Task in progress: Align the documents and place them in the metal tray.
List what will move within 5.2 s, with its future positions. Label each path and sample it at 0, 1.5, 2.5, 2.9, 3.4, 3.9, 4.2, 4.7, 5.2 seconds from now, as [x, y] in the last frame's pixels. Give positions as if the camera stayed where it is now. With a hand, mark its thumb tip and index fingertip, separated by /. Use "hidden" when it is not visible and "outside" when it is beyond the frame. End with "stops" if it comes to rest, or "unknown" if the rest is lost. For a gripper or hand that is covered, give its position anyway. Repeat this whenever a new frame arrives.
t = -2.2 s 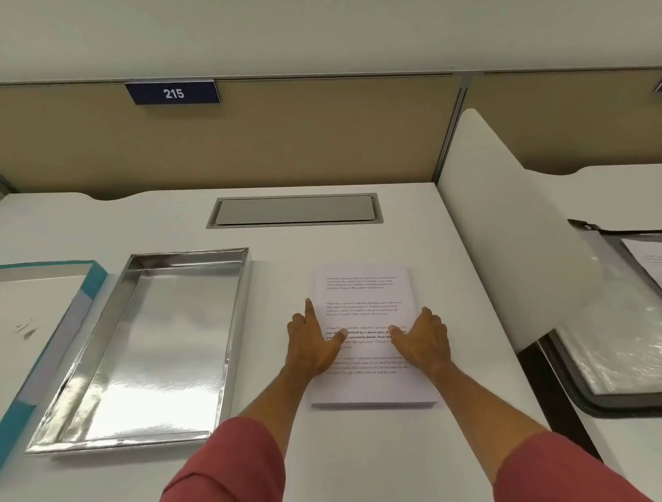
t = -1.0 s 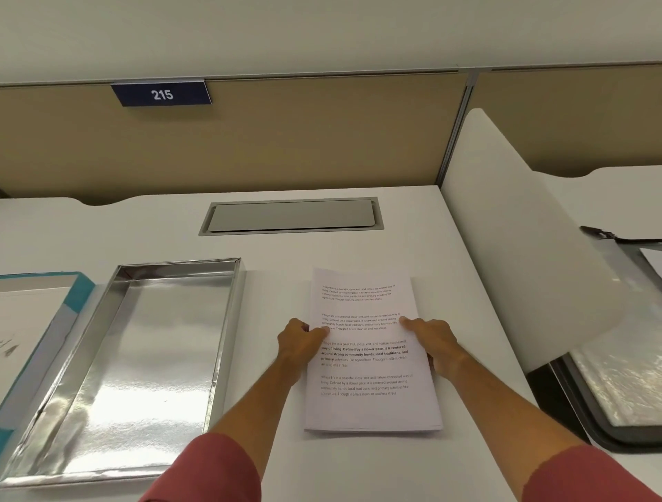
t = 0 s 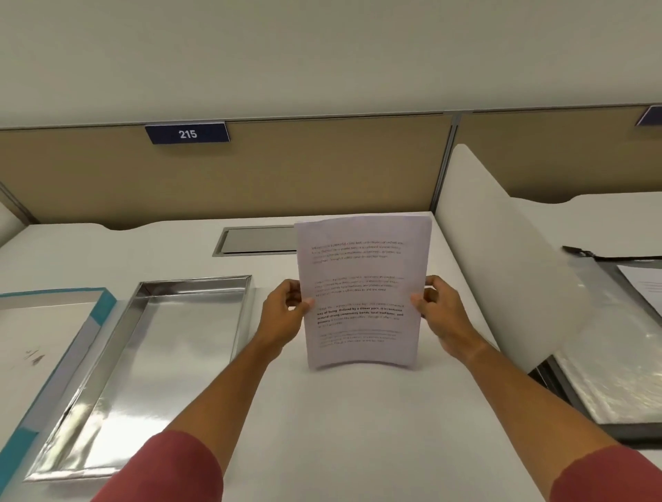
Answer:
stack of printed white documents: [363, 295] [361, 303] [352, 318] [311, 333] [186, 358] [152, 368] [154, 363] [163, 363] [166, 366]
left hand: [311, 299]/[309, 292] [308, 304]/[303, 296] [292, 313]/[292, 309] [249, 323]/[249, 321] [143, 342]/[138, 347] [118, 349]/[103, 355] [126, 345]/[113, 349] [133, 347]/[123, 342] [143, 359]/[135, 337]
right hand: [413, 296]/[411, 288] [410, 307]/[407, 293] [402, 307]/[398, 301] [357, 310]/[357, 314] [247, 336]/[251, 341] [210, 348]/[211, 348] [207, 343]/[207, 341] [215, 343]/[213, 340] [210, 351]/[214, 346]

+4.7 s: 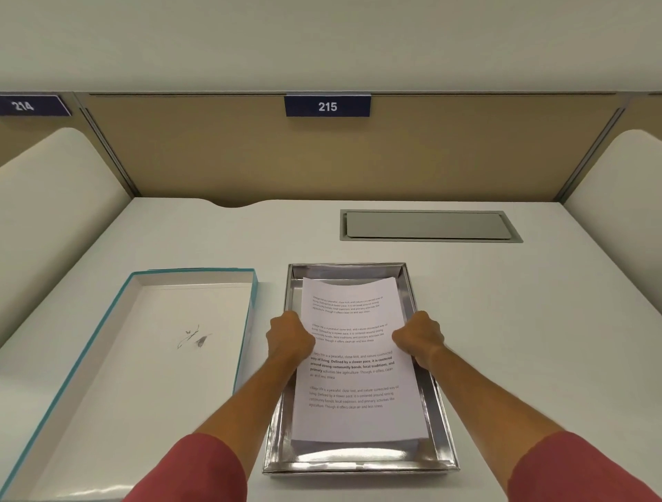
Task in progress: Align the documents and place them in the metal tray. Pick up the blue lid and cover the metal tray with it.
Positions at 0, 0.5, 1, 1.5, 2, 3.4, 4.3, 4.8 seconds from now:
left hand: [311, 334]/[301, 329] [322, 348]/[302, 324] [344, 421]/[306, 347] [327, 441]/[305, 363] [340, 441]/[303, 366] [297, 300]/[311, 322] [293, 349]/[253, 309] [256, 353]/[229, 314]
right hand: [401, 336]/[405, 333] [396, 344]/[401, 339] [379, 424]/[398, 354] [393, 444]/[397, 364] [394, 439]/[401, 366] [404, 307]/[390, 327] [318, 354]/[344, 298] [272, 359]/[311, 306]

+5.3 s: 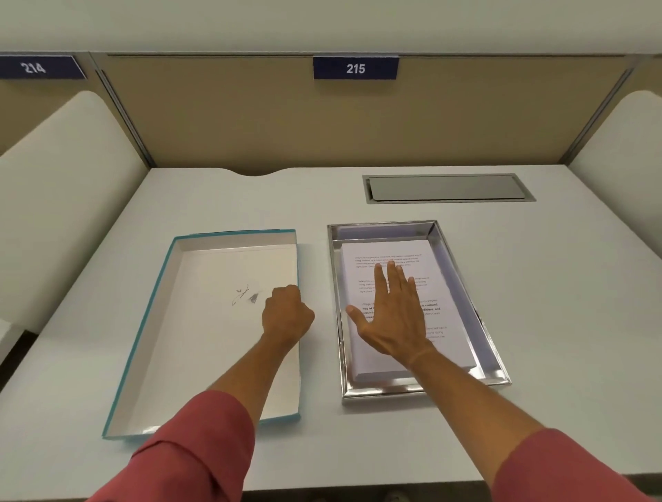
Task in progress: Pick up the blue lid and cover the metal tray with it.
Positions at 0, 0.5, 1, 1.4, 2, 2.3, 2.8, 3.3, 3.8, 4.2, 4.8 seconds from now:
blue and white box lid: [219, 323] [247, 268] [293, 196] [332, 212] [400, 259] [412, 273] [411, 286] [406, 287] [404, 290] stops
left hand: [295, 307]/[295, 309] [268, 216]/[270, 220] [226, 130]/[230, 132] [244, 181]/[263, 182] [322, 248]/[321, 264] [341, 273]/[342, 280] [343, 283]/[340, 287] [341, 284]/[327, 283] [340, 287]/[330, 291] [340, 284]/[328, 285] [342, 287]/[326, 279]
right hand: [348, 306]/[380, 263] [344, 280]/[372, 245] [358, 251]/[365, 249] [401, 244]/[387, 253] [472, 256]/[472, 270] [484, 265]/[480, 273] [480, 282]/[474, 291] [472, 283]/[470, 295] [465, 286]/[467, 297] [461, 290]/[466, 301] [455, 277]/[464, 268]

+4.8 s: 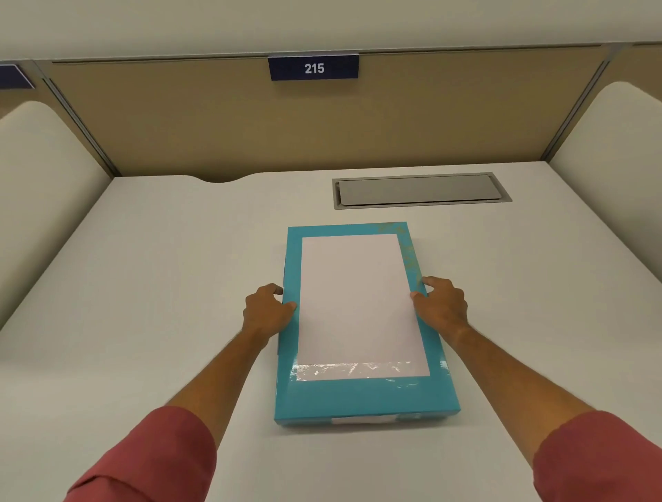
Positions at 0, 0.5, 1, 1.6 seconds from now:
left hand: [294, 303]/[280, 293] [293, 304]/[278, 292] [332, 320]/[313, 279] [321, 338]/[293, 295]
right hand: [413, 290]/[426, 279] [409, 293]/[423, 283] [367, 310]/[383, 274] [388, 318]/[417, 289]

